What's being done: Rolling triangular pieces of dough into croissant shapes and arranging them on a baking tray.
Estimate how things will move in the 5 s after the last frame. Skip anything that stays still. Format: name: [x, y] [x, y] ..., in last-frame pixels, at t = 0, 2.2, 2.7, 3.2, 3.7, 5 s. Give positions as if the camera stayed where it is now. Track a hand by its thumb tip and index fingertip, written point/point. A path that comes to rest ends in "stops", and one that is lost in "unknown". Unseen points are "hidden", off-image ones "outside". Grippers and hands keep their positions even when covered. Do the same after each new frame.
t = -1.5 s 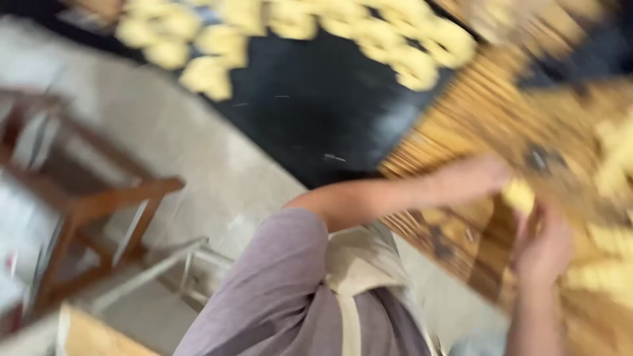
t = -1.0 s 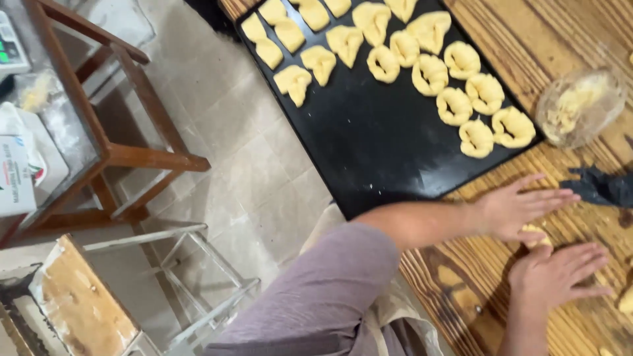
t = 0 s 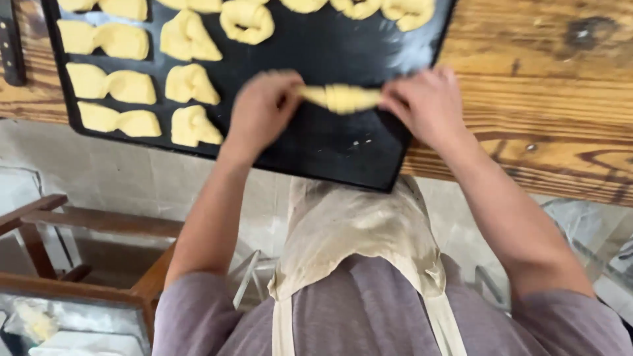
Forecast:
rolled dough croissant: [341, 98] [294, 36] stops
triangular croissant dough piece: hidden outside outside [545, 174] [548, 193] [508, 111]
left hand: [298, 96]/[300, 84] [458, 164]/[463, 150] [598, 177]/[612, 134] [537, 177]/[538, 171] [490, 191]/[495, 203] [467, 139]/[467, 135]
right hand: [382, 99]/[388, 91] outside outside [561, 141]/[536, 133] [574, 150]/[597, 142] [494, 140]/[496, 134]

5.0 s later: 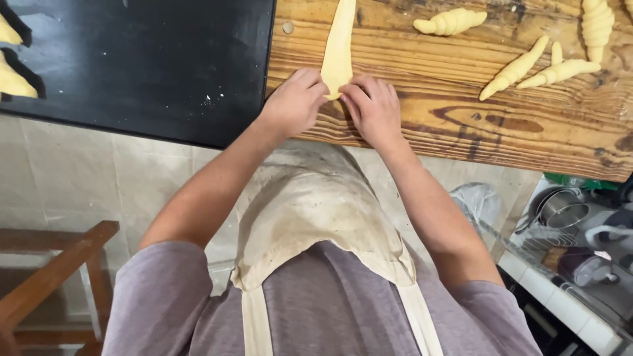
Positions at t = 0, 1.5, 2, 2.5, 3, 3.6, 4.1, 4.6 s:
triangular croissant dough piece: [338, 54] hidden [347, 60] outside [355, 55] [356, 52] [283, 93] outside
right hand: [343, 94]/[344, 88] [323, 22]/outside [328, 73]/[343, 29] unknown

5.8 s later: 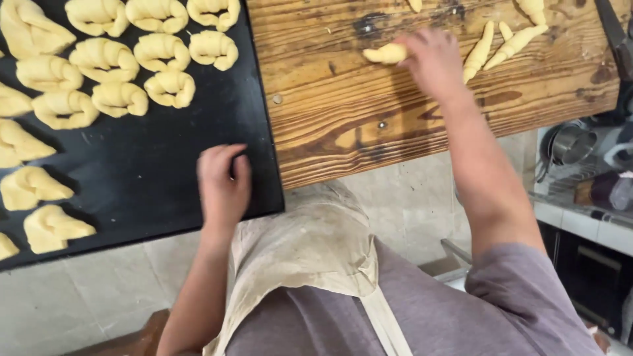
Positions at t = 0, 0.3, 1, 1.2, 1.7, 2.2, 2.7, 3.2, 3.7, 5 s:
rolled dough croissant: [390, 53] [367, 92] [362, 114] [321, 135] [211, 73] [216, 82] [210, 80] stops
long rolled dough croissant: [479, 52] [479, 52] [479, 52] [479, 52] [479, 52] [479, 52] [477, 61] [404, 91] [402, 90] [76, 136]
left hand: [239, 156]/[245, 150] [368, 116]/[350, 83] [340, 121]/[335, 115] [298, 144]/[290, 134] [197, 89]/[203, 86] [210, 105]/[213, 98] [259, 140]/[263, 134] [407, 123]/[399, 88] [391, 104]/[385, 77] [56, 164]/[50, 162]
right hand: [401, 63]/[392, 42] [371, 103]/[385, 74] [387, 110]/[387, 103] [351, 127]/[349, 109] [228, 94]/[225, 88] [245, 116]/[227, 91] [483, 76]/[476, 33] [413, 97]/[419, 76] [415, 100]/[420, 71] [109, 145]/[108, 138]

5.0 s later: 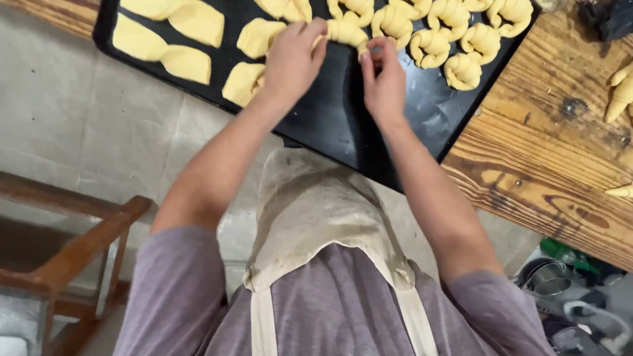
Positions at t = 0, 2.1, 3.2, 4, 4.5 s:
long rolled dough croissant: [344, 32] [313, 1] stops
long rolled dough croissant: [621, 191] hidden [529, 139] [543, 146] [512, 115]
left hand: [323, 44]/[323, 39] [521, 90]/[512, 93] [518, 149]/[523, 140] [508, 151]/[538, 131] [491, 113]/[490, 103]

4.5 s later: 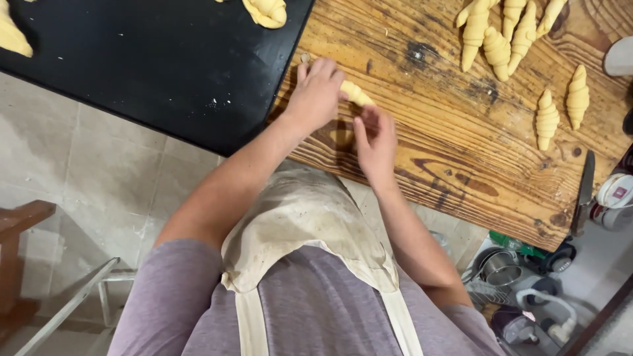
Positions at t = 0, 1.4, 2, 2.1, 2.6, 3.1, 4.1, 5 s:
long rolled dough croissant: [355, 94] [350, 81] outside outside outside outside stops
rolled dough croissant: [475, 34] [475, 34] [475, 34] hidden hidden hidden [369, 74] [372, 72]
left hand: [343, 93]/[341, 83] [318, 78]/[318, 72] outside outside [118, 0]/outside [110, 4]/outside [363, 111]/[359, 74] [334, 70]/[355, 53]
right hand: [356, 118]/[362, 104] [371, 99]/[375, 87] [184, 5]/outside [169, 7]/outside [163, 20]/[151, 10] [172, 55]/[164, 19] [370, 91]/[384, 60] [392, 88]/[396, 82]

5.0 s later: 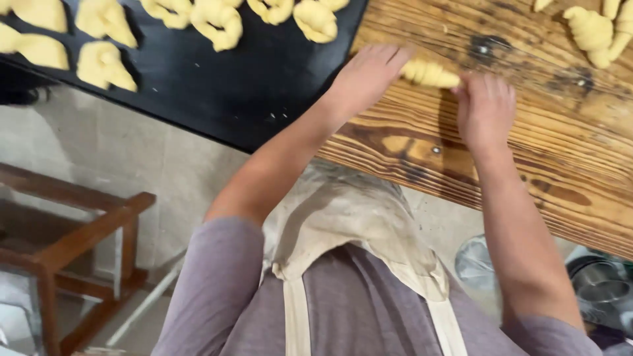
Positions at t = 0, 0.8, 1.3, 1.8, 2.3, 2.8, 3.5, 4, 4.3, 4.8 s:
rolled dough croissant: [429, 73] [261, 32] [270, 42] stops
plump rolled dough croissant: [590, 34] hidden hidden hidden [493, 95] [509, 90] [352, 111] [309, 52] [310, 57] [342, 64]
left hand: [387, 75]/[410, 55] [244, 53]/[248, 43] [222, 54]/[228, 43] [296, 105]/[304, 102] [481, 117]/[475, 71] [483, 85]/[505, 52] [315, 94]/[319, 95] [298, 71]/[298, 63] [298, 81]/[305, 64] [251, 111]/[257, 104]
right hand: [452, 88]/[458, 81] [263, 60]/[264, 52] [325, 97]/[323, 83] [590, 53]/[592, 62] [480, 114]/[519, 101] [521, 102]/[554, 78] [390, 119]/[392, 114] [312, 75]/[314, 75] [304, 100]/[302, 86] [617, 134]/outside

